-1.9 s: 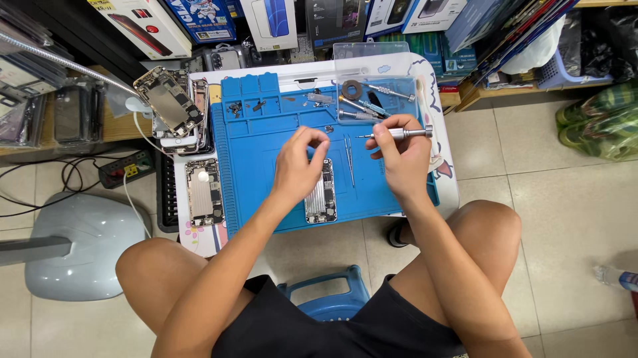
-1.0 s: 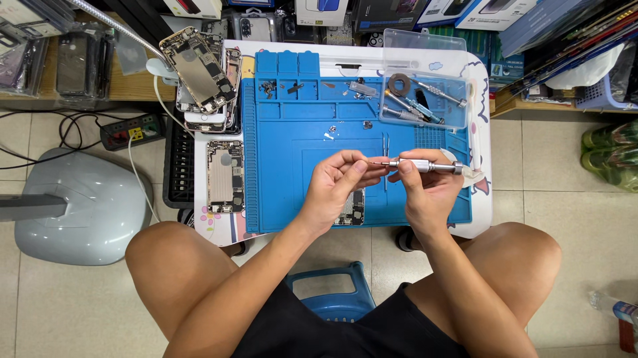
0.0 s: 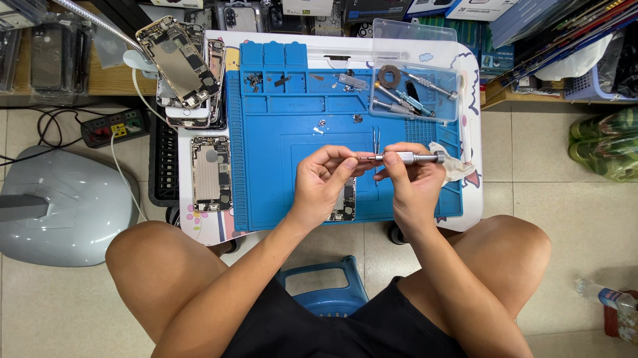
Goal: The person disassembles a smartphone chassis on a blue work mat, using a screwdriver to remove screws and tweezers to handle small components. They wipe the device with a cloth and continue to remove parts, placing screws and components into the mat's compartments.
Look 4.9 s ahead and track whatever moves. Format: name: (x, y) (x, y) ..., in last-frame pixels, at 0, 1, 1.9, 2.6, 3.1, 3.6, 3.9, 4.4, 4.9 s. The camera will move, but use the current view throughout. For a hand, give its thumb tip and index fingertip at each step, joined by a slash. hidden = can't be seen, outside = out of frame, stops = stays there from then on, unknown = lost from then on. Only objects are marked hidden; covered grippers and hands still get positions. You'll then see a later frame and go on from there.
silver precision screwdriver: (405, 158) (398, 154) (398, 154) (433, 128) (425, 111) (437, 96) (426, 92) stops
left hand: (359, 159)/(359, 155) (361, 161)/(361, 156) (364, 166)/(363, 151) (340, 151)/(338, 140) (316, 155)/(319, 138) (304, 176)/(320, 168) (297, 172)/(313, 162) (283, 195)/(309, 169) (278, 183)/(289, 159)
right hand: (387, 152)/(387, 150) (386, 147)/(380, 148) (388, 148)/(381, 149) (420, 119)/(418, 117) (420, 115)/(429, 100) (430, 98)/(430, 86) (419, 95)/(418, 84) stops

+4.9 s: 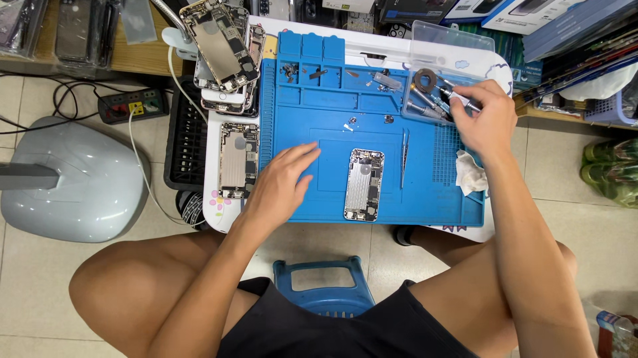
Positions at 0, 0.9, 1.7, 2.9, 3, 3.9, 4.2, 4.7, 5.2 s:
left hand: (307, 176)/(320, 152) (311, 182)/(322, 162) (312, 181)/(323, 164) (314, 188)/(323, 166) stops
right hand: (451, 100)/(453, 90) (454, 102)/(454, 90) (451, 98)/(450, 92) (454, 98)/(454, 103) (450, 99)/(455, 99) (451, 100)/(459, 91) (454, 98)/(458, 90) (445, 105)/(454, 99) (455, 100)/(459, 93)

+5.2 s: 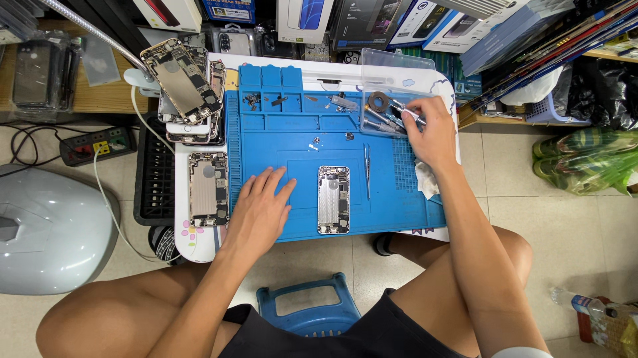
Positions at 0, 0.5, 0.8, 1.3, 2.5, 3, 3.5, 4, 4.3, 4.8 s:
silver precision screwdriver: (411, 113) (407, 119) (407, 118) (411, 118) (340, 193) (326, 188) (353, 195) (334, 203) (327, 218) (333, 216)
crumpled white cloth: (427, 179) (427, 179) (427, 179) (427, 179) (427, 179) (429, 173) (394, 182) (360, 193) (349, 211) (355, 221)
left hand: (287, 208)/(293, 185) (286, 207)/(293, 185) (286, 207)/(293, 185) (287, 208)/(293, 185) (353, 191)/(353, 173) (348, 182)/(348, 179) (354, 197)/(372, 188) (348, 196)/(358, 189) (348, 218)/(354, 213) (350, 216)/(353, 213)
right hand: (405, 113)/(408, 107) (398, 119)/(404, 108) (399, 120)/(404, 110) (401, 117)/(406, 111) (363, 196)/(363, 188) (425, 179)/(434, 172) (408, 173)/(406, 170) (362, 190)/(360, 188) (354, 209)/(354, 213) (364, 198)/(368, 221)

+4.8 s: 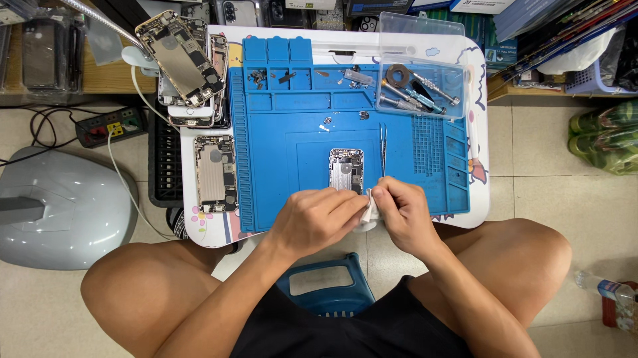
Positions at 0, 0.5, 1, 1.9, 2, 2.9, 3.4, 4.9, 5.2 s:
silver precision screwdriver: (344, 207) (351, 206) (331, 195) (340, 200) (339, 201) (340, 205) (338, 211) (329, 195) (325, 195)
crumpled white cloth: (368, 212) (370, 214) (394, 177) (369, 179) (366, 183) (361, 192) (358, 206) (410, 173) (434, 145)
left hand: (362, 206)/(365, 204) (363, 205)/(368, 201) (350, 195)/(350, 189) (363, 197)/(358, 195) (357, 198)/(358, 198) (356, 203)/(355, 204) (357, 214)/(358, 215) (346, 194)/(347, 191) (342, 196)/(340, 187)
right hand: (378, 187)/(382, 211) (381, 185)/(386, 210) (422, 163)/(410, 182) (379, 190)/(376, 191) (376, 194)/(373, 198) (376, 198)/(368, 202) (371, 210)/(370, 220) (433, 166)/(424, 177) (444, 149)/(448, 151)

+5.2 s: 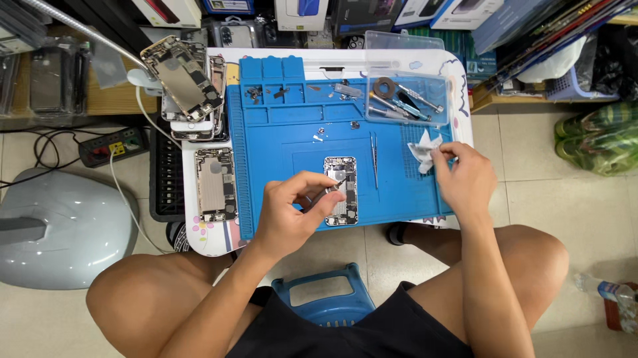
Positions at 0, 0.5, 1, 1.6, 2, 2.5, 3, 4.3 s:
silver precision screwdriver: (322, 196) (332, 195) (368, 199) (455, 163) (471, 152) (424, 174) (398, 156) (407, 141)
left hand: (338, 195)/(336, 188) (330, 183)/(332, 176) (344, 181)/(348, 178) (301, 175)/(300, 177) (307, 177)/(301, 180) (305, 172)/(299, 174) (320, 167)/(314, 173) (334, 153)/(344, 162)
right hand: (434, 153)/(438, 154) (417, 152)/(420, 144) (349, 198)/(351, 187) (479, 151)/(452, 154) (485, 140)/(470, 148) (419, 165)/(411, 172) (395, 147)/(386, 153) (396, 137)/(391, 136)

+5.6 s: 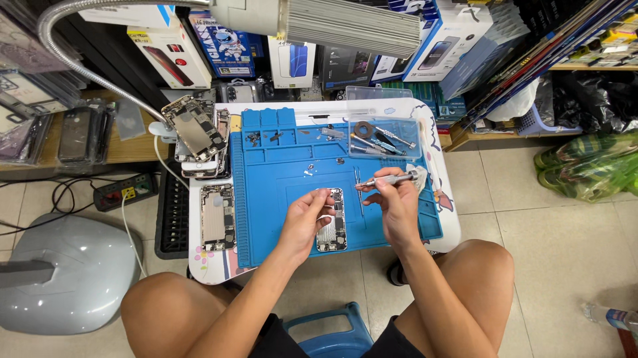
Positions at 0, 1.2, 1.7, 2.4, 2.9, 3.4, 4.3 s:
silver precision screwdriver: (390, 180) (369, 185) (376, 179) (379, 191) (377, 191) (371, 182) (365, 176)
left hand: (323, 191)/(331, 194) (327, 186)/(341, 188) (331, 189)/(342, 191) (336, 191)/(345, 196) (337, 191)/(347, 195) (329, 186)/(343, 189) (330, 211)/(327, 200)
right hand: (377, 177)/(375, 175) (352, 183)/(356, 181) (366, 176)/(368, 176) (362, 190)/(367, 188) (360, 189)/(365, 188) (356, 181)/(360, 180) (349, 177)/(354, 175)

